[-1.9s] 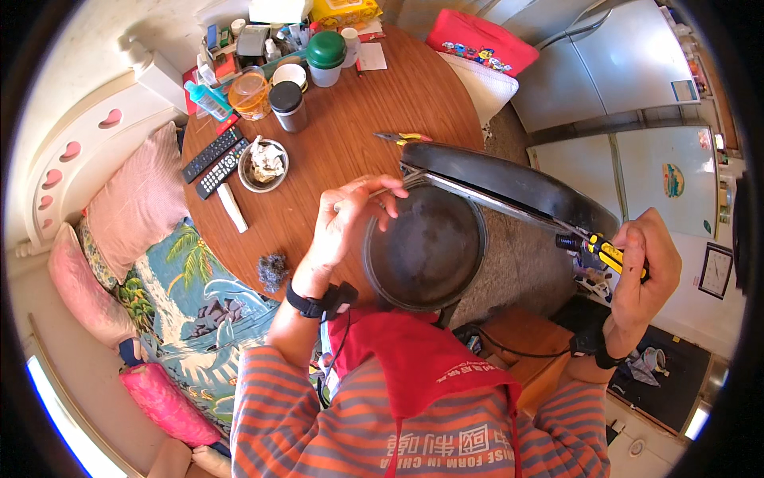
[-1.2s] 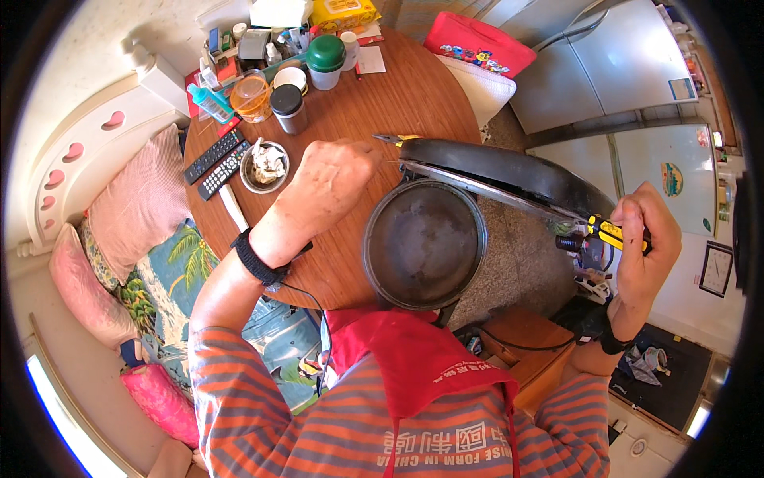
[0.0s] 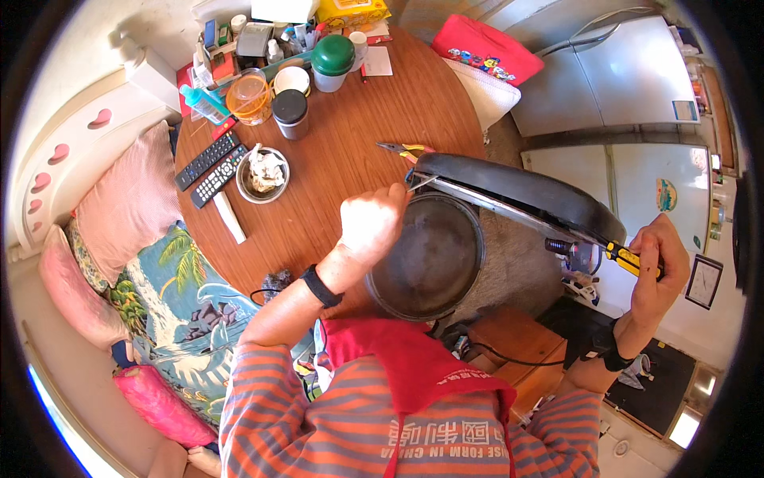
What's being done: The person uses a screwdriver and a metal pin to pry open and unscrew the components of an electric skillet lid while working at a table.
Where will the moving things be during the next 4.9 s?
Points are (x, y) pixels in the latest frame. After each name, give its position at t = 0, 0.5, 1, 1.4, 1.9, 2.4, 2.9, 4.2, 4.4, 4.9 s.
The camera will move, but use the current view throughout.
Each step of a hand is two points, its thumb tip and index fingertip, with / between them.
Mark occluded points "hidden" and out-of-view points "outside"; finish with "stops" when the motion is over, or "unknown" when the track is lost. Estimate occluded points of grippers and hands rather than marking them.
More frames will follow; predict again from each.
yellow and black screwdriver: (621, 255) (618, 265) (613, 271) (615, 263) (618, 266) (623, 268) (645, 255) (628, 269) (629, 264) (632, 262)
black electric skillet lid: (523, 195) (525, 197) (529, 204) (527, 188) (524, 196) (519, 201) (533, 182) (523, 200) (525, 198) (537, 195)
red and yellow needle-nose pliers: (405, 149) (405, 149) (405, 149) (405, 149) (405, 149) (405, 149) (405, 149) (405, 149) (405, 149) (421, 152)
thin metal pin: (421, 183) (424, 177) (411, 179) hidden hidden hidden hidden (370, 180) (367, 176) (362, 168)
left hand: (406, 195)/(390, 203) (396, 206)/(413, 178) (384, 202)/(400, 177) (398, 183)/(406, 172) (407, 171)/(404, 167) (414, 167)/(407, 163) (407, 162)/(400, 158) (364, 188)/(365, 189) (347, 204)/(346, 200) (406, 160)/(409, 146)
right hand: (645, 233)/(641, 243) (638, 247)/(635, 255) (633, 254)/(632, 268) (636, 258)/(631, 269) (646, 262)/(635, 277) (650, 258)/(642, 278) (676, 247)/(646, 257) (629, 243)/(603, 220) stops

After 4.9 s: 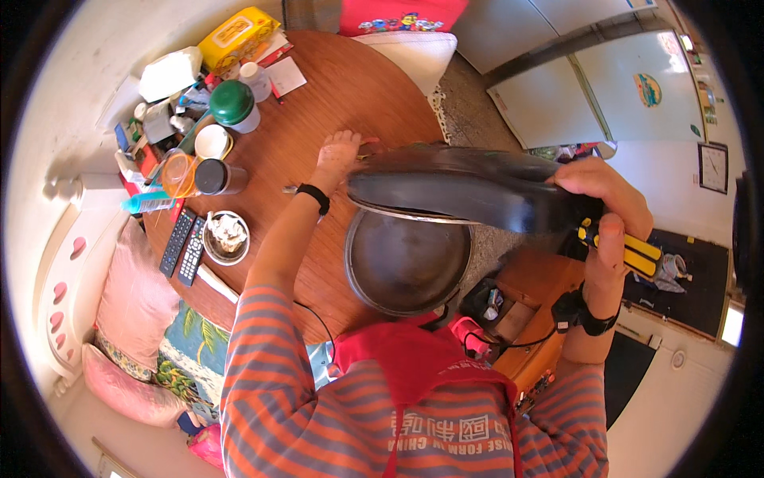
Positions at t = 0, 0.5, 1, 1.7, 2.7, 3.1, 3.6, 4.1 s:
yellow and black screwdriver: (618, 246) (613, 215) (592, 190) (568, 156) (574, 183) (578, 184) (575, 186) (593, 274)
black electric skillet lid: (468, 191) (483, 187) (509, 195) (516, 192) (511, 219) (498, 205) (491, 197) (528, 219)
red and yellow needle-nose pliers: (365, 146) (292, 204) hidden (604, 401) (517, 427) (511, 373) (510, 369) (546, 385)
left hand: (358, 155)/(357, 140) (294, 186)/(283, 169) (471, 310)/(454, 277) (454, 232)/(464, 214) (400, 240)/(399, 245) (397, 180)/(398, 191) (430, 153)/(422, 173) (420, 188)/(416, 199)
right hand: (607, 220)/(569, 183) (583, 168)/(562, 162) (556, 161)/(544, 177) (531, 151)/(538, 159) (541, 182)/(529, 185) (545, 180)/(531, 183) (551, 165)/(528, 155) (604, 262)/(579, 243)

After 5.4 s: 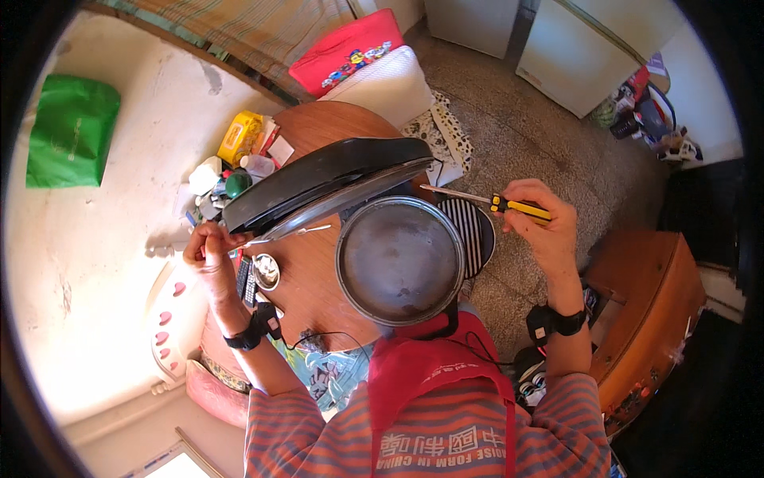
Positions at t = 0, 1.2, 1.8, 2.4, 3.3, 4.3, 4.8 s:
yellow and black screwdriver: (504, 204) (396, 182) (437, 187) (453, 190) (445, 158) hidden hidden
black electric skillet lid: (325, 179) (301, 192) (304, 207) (315, 210) (337, 200) (338, 224) (313, 251)
red and yellow needle-nose pliers: (227, 246) (235, 243) (242, 249) (252, 250) (249, 255) (251, 275) (237, 305)
left hand: (208, 232)/(217, 236) (229, 224)/(234, 228) (245, 232)/(247, 236) (257, 236)/(261, 243) (255, 243)/(259, 248) (264, 265)/(267, 269) (239, 301)/(245, 296)
right hand: (506, 211)/(505, 193) (429, 200)/(422, 187) (431, 190)/(426, 175) (448, 215)/(440, 197) (437, 169)/(449, 154) (471, 187)/(475, 174) (433, 198)/(436, 178)

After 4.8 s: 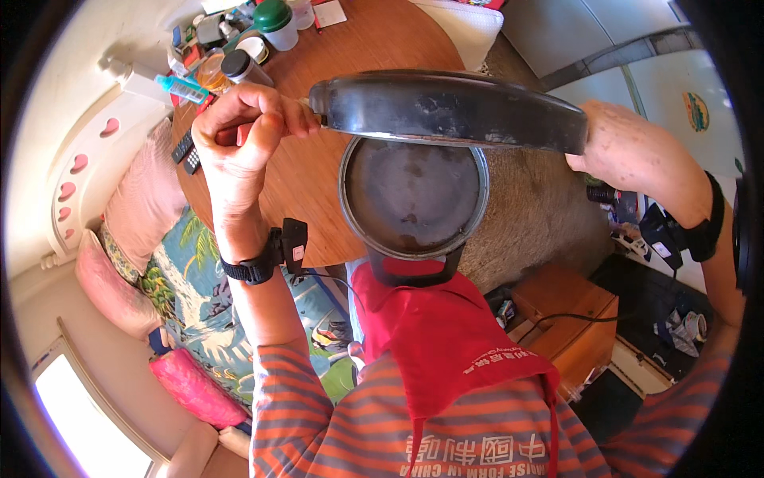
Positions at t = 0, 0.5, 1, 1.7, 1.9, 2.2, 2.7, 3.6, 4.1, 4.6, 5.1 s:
yellow and black screwdriver: hidden hidden (480, 119) hidden hidden hidden hidden (547, 63) (567, 85) (564, 116) (561, 138)
black electric skillet lid: (451, 110) (353, 121) (317, 134) (306, 142) (308, 134) (327, 126) (372, 106) (312, 84) (332, 85) (385, 124) (433, 167)
red and yellow needle-nose pliers: (257, 129) (212, 177) (209, 187) (211, 193) (218, 190) (228, 187) (222, 193) (217, 174) (231, 170) (255, 188) (337, 233)
left hand: (274, 120)/(275, 122) (208, 170)/(218, 165) (187, 189)/(202, 179) (184, 198)/(201, 188) (190, 192)/(207, 178) (201, 192)/(214, 184) (232, 177)/(231, 174) (169, 189)/(194, 175) (202, 176)/(215, 170) (256, 187)/(254, 188) (356, 235)/(340, 234)
right hand: (567, 145)/(571, 132) (531, 135)/(556, 120) (503, 123)/(532, 109) (506, 120)/(518, 102) (523, 119)/(518, 91) (564, 113)/(547, 66) (610, 107)/(599, 60) (547, 63)/(538, 33) (561, 95)/(556, 48) (560, 145)/(574, 120) (539, 213)/(558, 208)

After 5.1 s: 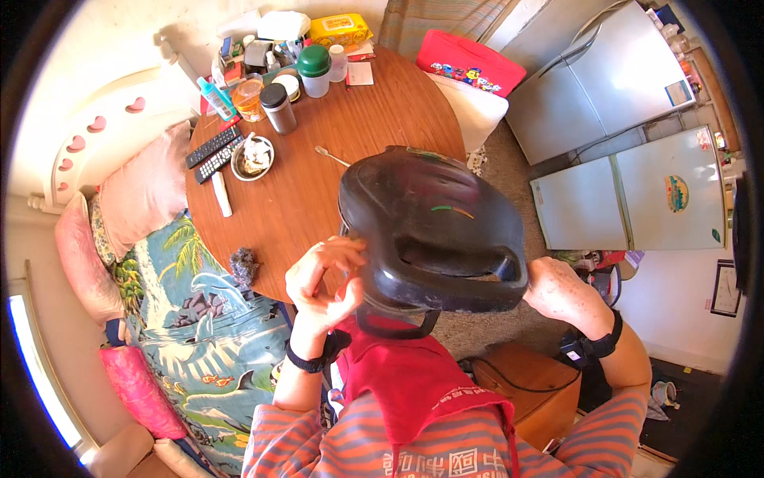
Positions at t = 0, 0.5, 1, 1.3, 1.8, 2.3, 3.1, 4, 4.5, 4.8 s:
yellow and black screwdriver: (542, 220) (537, 234) (541, 223) (542, 228) (547, 231) (538, 241) hidden (536, 204) (538, 207) (538, 211)
black electric skillet lid: (432, 229) (450, 199) (467, 186) (465, 193) (471, 185) (467, 187) (455, 210) (479, 148) (472, 141) (474, 145)
red and yellow needle-nose pliers: (343, 265) (332, 201) (359, 188) (348, 194) (346, 173) (364, 158) (377, 194) (381, 105) (361, 108) (365, 111)
left hand: (360, 271)/(345, 267) (352, 172)/(342, 171) (372, 140)/(372, 143) (358, 134)/(361, 138) (361, 117)/(368, 132) (359, 111)/(368, 117) (349, 152)/(356, 152) (347, 68)/(356, 72) (327, 76)/(337, 86) (334, 80)/(332, 79)
right hand: (513, 283)/(531, 281) (520, 243)/(525, 227) (528, 233)/(533, 218) (534, 237)/(535, 225) (535, 240)/(541, 229) (529, 245)/(541, 232) (508, 248)/(512, 244) (546, 212)/(531, 186) (535, 213)/(545, 228) (535, 215)/(537, 220)

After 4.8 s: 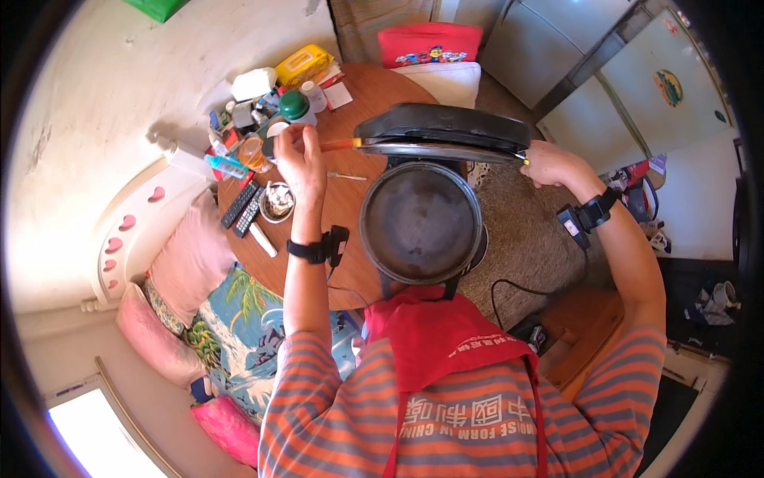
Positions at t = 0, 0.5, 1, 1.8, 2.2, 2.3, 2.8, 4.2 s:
yellow and black screwdriver: (524, 160) (509, 160) (507, 167) (498, 160) (496, 158) (493, 156) hidden (458, 148)
black electric skillet lid: (442, 129) (472, 137) (468, 147) (459, 148) (460, 150) (454, 147) (448, 146) (426, 147)
red and yellow needle-nose pliers: (340, 145) (352, 160) (352, 160) hidden hidden hidden hidden hidden
left hand: (310, 125)/(308, 124) (487, 154)/(474, 129) (488, 163)/(474, 140) (473, 168)/(460, 148) (474, 170)/(463, 149) (472, 169)/(462, 148) (467, 173)/(450, 141) (438, 171)/(416, 146)
right hand: (522, 165)/(527, 168) (522, 172)/(520, 172) (516, 172)/(514, 175) (504, 165)/(502, 166) (505, 162)/(503, 163) (502, 163)/(499, 163) (497, 160)/(493, 157) (473, 159)/(472, 161)

